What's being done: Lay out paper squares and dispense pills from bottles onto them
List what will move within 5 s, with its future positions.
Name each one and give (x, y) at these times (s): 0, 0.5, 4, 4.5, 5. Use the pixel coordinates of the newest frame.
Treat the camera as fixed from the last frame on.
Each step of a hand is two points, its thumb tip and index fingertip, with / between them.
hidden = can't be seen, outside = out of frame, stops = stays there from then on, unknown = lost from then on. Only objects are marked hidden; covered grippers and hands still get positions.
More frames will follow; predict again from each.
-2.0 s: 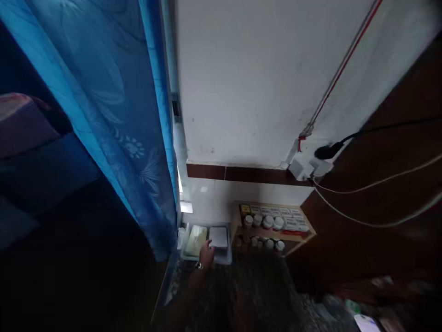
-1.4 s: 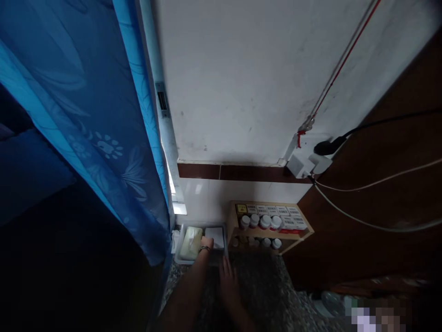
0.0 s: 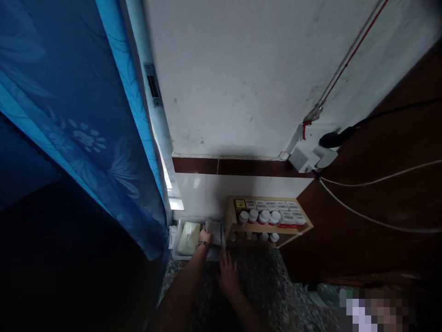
stack of white paper squares: (215, 231) (211, 272) (185, 299) (195, 295) (204, 300)
left hand: (211, 235)/(210, 230) (211, 278)/(207, 265) (180, 296)/(175, 291) (190, 290)/(185, 286) (198, 297)/(194, 289)
right hand: (220, 269)/(219, 253) (221, 267)/(221, 260) (222, 276)/(223, 281) (225, 275)/(233, 270) (215, 303)/(219, 310)

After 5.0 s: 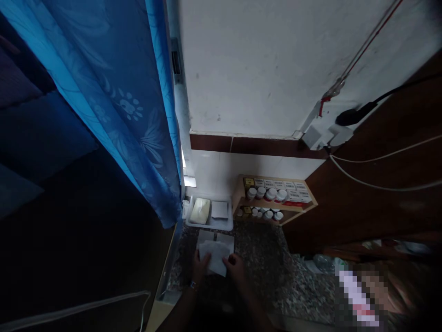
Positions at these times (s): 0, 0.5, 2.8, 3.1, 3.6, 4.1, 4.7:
stack of white paper squares: (213, 255) (205, 253) (229, 257) (234, 258) (228, 256) (226, 258) (223, 262)
white paper square: (220, 260) (247, 248) stops
white paper square: hidden hidden hidden (241, 269) (275, 264) (289, 268) (292, 271)
left hand: (209, 252)/(205, 248) (203, 249)/(199, 247) (224, 251)/(219, 249) (231, 255)/(224, 250) (223, 252)/(219, 251) (220, 254)/(215, 253) (218, 257)/(213, 254)
right hand: (223, 258)/(226, 264) (253, 246)/(254, 249) (269, 252)/(270, 251) (247, 263)/(250, 269) (282, 260)/(279, 259) (295, 267)/(297, 260) (276, 264)/(273, 261)

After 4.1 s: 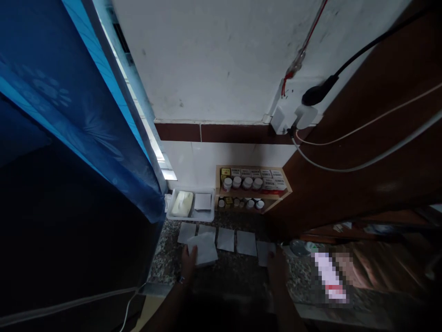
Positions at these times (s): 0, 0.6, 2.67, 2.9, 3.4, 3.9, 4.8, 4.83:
stack of white paper squares: (203, 248) (200, 252) (174, 259) (170, 256) (171, 256) (179, 259) (190, 256) (191, 256)
white paper square: hidden hidden (181, 261) (192, 256) (203, 265) stops
left hand: (197, 245)/(194, 244) (194, 248)/(191, 245) (170, 252)/(169, 251) (166, 252)/(165, 250) (166, 252)/(164, 251) (174, 255)/(172, 253) (188, 252)/(184, 248) (188, 252)/(185, 248)
right hand: (272, 252)/(276, 245) (251, 251)/(250, 248) (186, 253)/(187, 257) (199, 254)/(200, 256) (212, 262)/(211, 266) (204, 255)/(205, 259) (232, 266)/(233, 266) (233, 266)/(234, 265)

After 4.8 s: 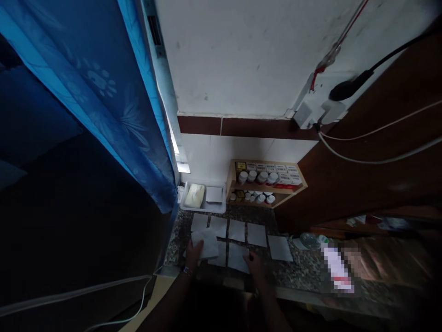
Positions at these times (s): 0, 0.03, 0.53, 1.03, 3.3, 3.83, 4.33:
stack of white paper squares: (206, 243) (206, 243) (218, 251) (224, 251) (231, 256) (228, 255) (226, 253)
white paper square: hidden hidden hidden hidden (258, 263) (288, 274) (284, 267)
left hand: (204, 239)/(199, 236) (204, 240)/(200, 236) (217, 246)/(211, 241) (221, 245)/(218, 242) (230, 249)/(226, 247) (225, 249)/(221, 247) (220, 248)/(218, 246)
right hand: (245, 254)/(245, 255) (245, 255)/(246, 255) (246, 249)/(247, 247) (266, 262)/(264, 262) (269, 265)/(266, 266) (297, 277)/(298, 277) (303, 271)/(307, 272)

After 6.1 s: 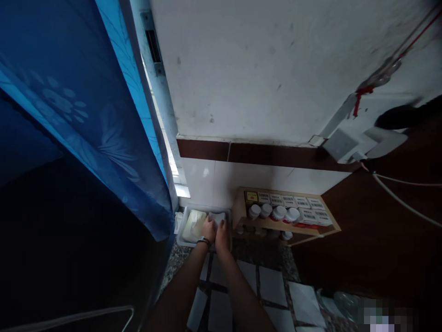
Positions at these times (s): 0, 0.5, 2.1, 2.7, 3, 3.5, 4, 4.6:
small pill bottle: (287, 237) (287, 237) hidden (232, 316) (228, 317) (225, 312) (224, 311) (223, 306)
white bottle cap: (288, 235) (288, 235) hidden (233, 315) (228, 317) (226, 314) (225, 314) (227, 310)

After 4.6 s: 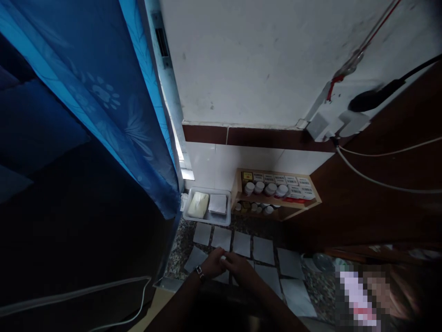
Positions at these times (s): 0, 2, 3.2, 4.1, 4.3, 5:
small pill bottle: (222, 261) hidden (215, 250) (218, 255) stops
white bottle cap: (224, 257) (242, 226) stops
right hand: (225, 263)/(221, 259) (215, 262)/(220, 260) (217, 251)/(217, 251) (222, 255)/(218, 254) (222, 260)/(218, 260) (219, 255)/(220, 258)

